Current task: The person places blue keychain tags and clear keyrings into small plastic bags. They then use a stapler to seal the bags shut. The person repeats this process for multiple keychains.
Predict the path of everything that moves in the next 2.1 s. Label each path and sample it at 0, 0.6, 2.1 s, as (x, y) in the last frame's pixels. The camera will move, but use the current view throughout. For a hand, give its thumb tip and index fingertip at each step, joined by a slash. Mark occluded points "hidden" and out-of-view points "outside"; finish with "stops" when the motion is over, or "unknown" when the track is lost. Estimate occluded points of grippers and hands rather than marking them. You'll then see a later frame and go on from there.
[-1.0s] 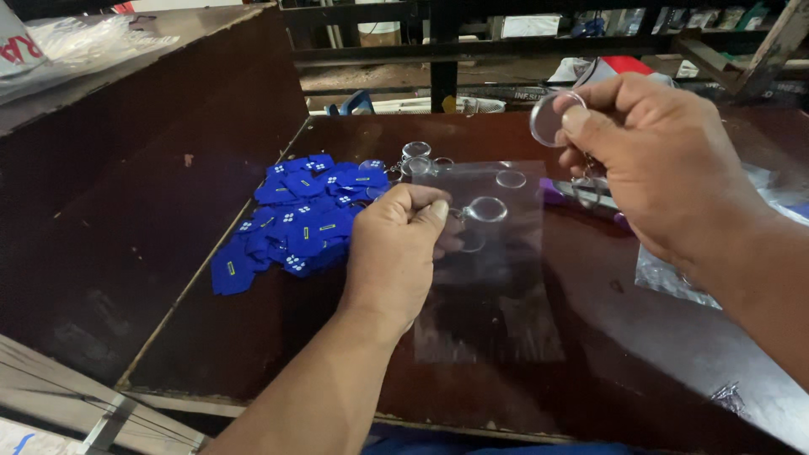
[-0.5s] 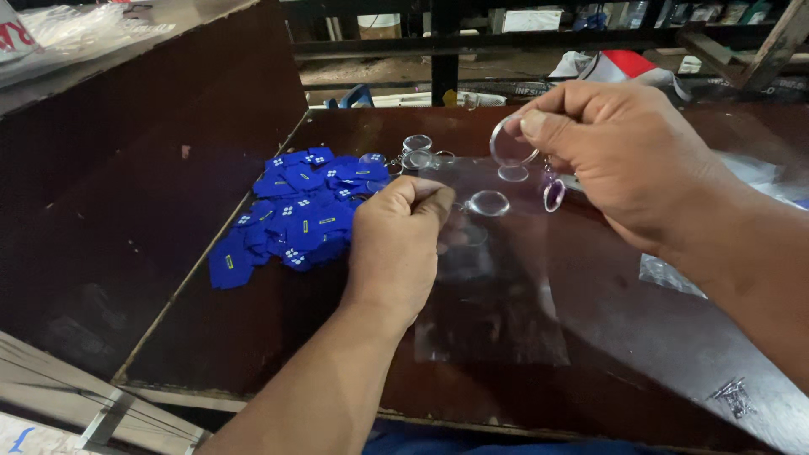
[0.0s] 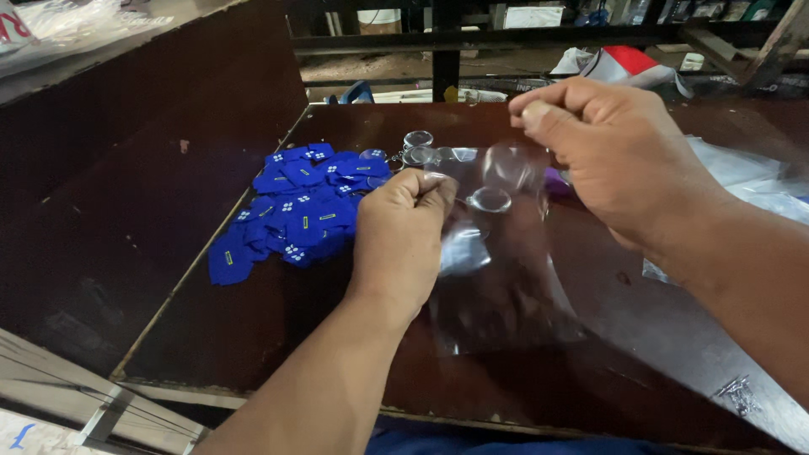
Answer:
clear round keyring with metal chain: (511, 164) (557, 281) (583, 224)
right hand: (526, 112)/(509, 119) (551, 250)/(534, 225) (581, 233)/(572, 227)

